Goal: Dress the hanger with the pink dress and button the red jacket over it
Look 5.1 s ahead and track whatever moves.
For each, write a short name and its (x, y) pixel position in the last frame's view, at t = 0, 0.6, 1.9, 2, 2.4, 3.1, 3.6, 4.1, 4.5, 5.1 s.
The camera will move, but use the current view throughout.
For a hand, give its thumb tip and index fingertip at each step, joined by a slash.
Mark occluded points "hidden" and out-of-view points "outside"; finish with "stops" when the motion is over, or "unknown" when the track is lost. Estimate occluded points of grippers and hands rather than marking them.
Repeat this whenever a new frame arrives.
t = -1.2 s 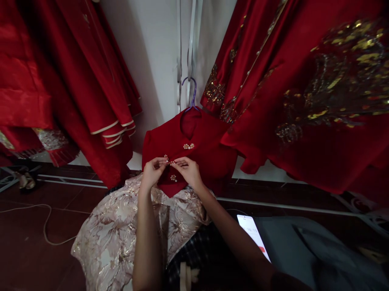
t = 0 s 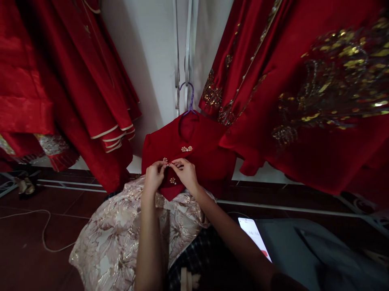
left hand: (166, 166)/(167, 164) (168, 175)/(167, 170) (180, 188)/(184, 173) (174, 186)/(177, 174) (175, 184)/(179, 180) (176, 182)/(177, 180) (182, 183)/(178, 182) (176, 182)/(179, 179) (176, 184)/(178, 182) (169, 183)/(169, 179)
right hand: (172, 165)/(172, 164) (181, 172)/(178, 170) (193, 174)/(193, 164) (190, 177)/(189, 167) (184, 184)/(180, 178) (181, 179)/(179, 175) (180, 180)/(177, 177) (179, 182)/(178, 178) (179, 183)/(179, 180) (198, 165)/(196, 164)

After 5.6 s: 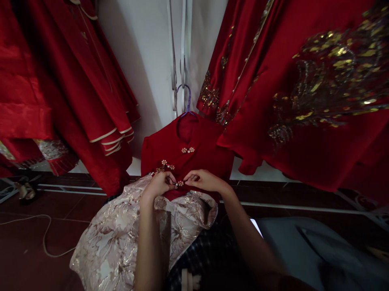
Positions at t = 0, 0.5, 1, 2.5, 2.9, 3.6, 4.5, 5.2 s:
red jacket with flower clasps: (187, 158) (187, 158) (187, 158) (186, 157) (185, 157) (190, 157) (185, 160) (184, 135)
left hand: (176, 189)/(176, 184) (175, 187)/(176, 182) (177, 184)/(177, 182) (168, 163)/(168, 163) (168, 164)/(167, 165) (192, 151)/(190, 148) (187, 152)/(191, 152) (145, 142)/(144, 132)
right hand: (187, 184)/(184, 182) (182, 188)/(181, 183) (181, 186)/(182, 180) (182, 190)/(181, 181) (182, 190)/(182, 182) (190, 198)/(189, 191) (188, 145)/(190, 141) (208, 134)/(215, 138)

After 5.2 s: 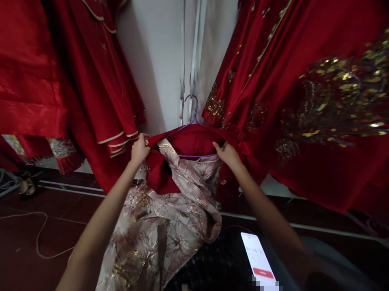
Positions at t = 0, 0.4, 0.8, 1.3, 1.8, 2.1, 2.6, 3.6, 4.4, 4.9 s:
red jacket with flower clasps: (191, 143) (156, 176) (153, 189) (153, 189) (153, 189) (153, 189) (153, 189) (153, 189) (153, 189) (156, 187)
pink floral brocade dress: (165, 220) (168, 215) (170, 215) (172, 217) (170, 220) (171, 219) (170, 220) (173, 219) (174, 215) (172, 220)
left hand: (151, 146)/(150, 137) (147, 171)/(144, 171) (159, 154)/(155, 139) (159, 147)/(159, 148) (167, 155)/(167, 155) (190, 169)/(189, 167) (188, 174)/(188, 172) (161, 155)/(163, 159) (160, 143)/(162, 143) (151, 185)/(149, 171)
right hand: (213, 143)/(219, 148) (228, 151)/(227, 156) (237, 140)/(234, 145) (249, 151)/(247, 154) (233, 160)/(234, 159) (229, 137)/(228, 137) (257, 143)/(255, 142) (233, 133)/(232, 133) (228, 136)/(227, 139) (228, 136)/(227, 139)

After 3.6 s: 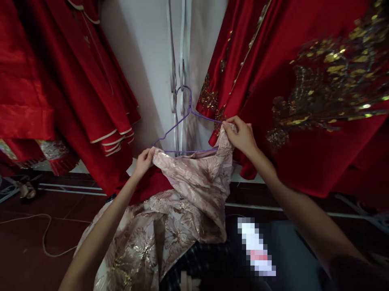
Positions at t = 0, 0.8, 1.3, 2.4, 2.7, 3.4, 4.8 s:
red jacket with flower clasps: (152, 184) (152, 184) (151, 183) (157, 161) (158, 158) (161, 150) (194, 155)
pink floral brocade dress: (170, 213) (170, 209) (167, 214) (167, 218) (134, 238) stops
left hand: (156, 151)/(158, 155) (153, 139)/(155, 139) (148, 181)/(145, 167) (174, 121)/(171, 124) unknown
right hand: (225, 125)/(225, 125) (220, 128)/(220, 131) (220, 128)/(220, 131) (213, 125)/(220, 133) (187, 140)/(191, 142) (189, 135)/(189, 125) (181, 139)/(188, 147)

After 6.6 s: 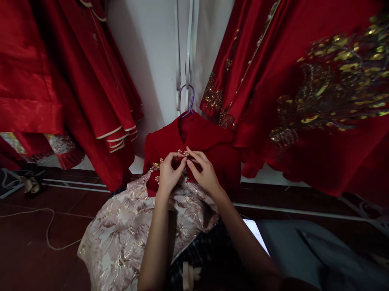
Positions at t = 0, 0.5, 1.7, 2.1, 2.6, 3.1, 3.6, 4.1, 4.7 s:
left hand: (185, 161)/(184, 157) (184, 161)/(184, 157) (183, 179)/(177, 183) (191, 185)/(192, 181) (195, 182)/(192, 176) (188, 175)/(188, 160) (183, 178)/(186, 172) (176, 167)/(173, 165) (182, 170)/(181, 169)
right hand: (190, 163)/(187, 149) (188, 158)/(186, 148) (198, 179)/(199, 179) (196, 182)/(195, 171) (217, 163)/(211, 158) (191, 178)/(184, 165) (191, 176)/(190, 175) (185, 175)/(184, 164) (182, 175)/(183, 172)

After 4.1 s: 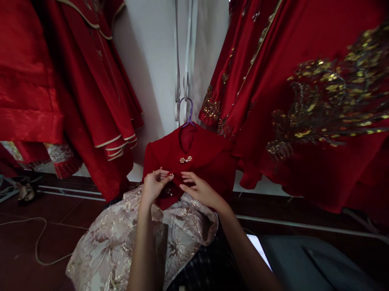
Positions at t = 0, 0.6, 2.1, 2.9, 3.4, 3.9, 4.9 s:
left hand: (173, 178)/(170, 175) (180, 181)/(178, 180) (164, 181)/(161, 176) (165, 174)/(163, 171) (166, 175)/(164, 172) (164, 175)/(163, 173) (170, 191)/(170, 190)
right hand: (182, 187)/(181, 175) (179, 187)/(180, 183) (179, 187)/(185, 185) (166, 173)/(171, 172) (168, 172)/(170, 173) (168, 173)/(169, 173) (186, 195)/(188, 191)

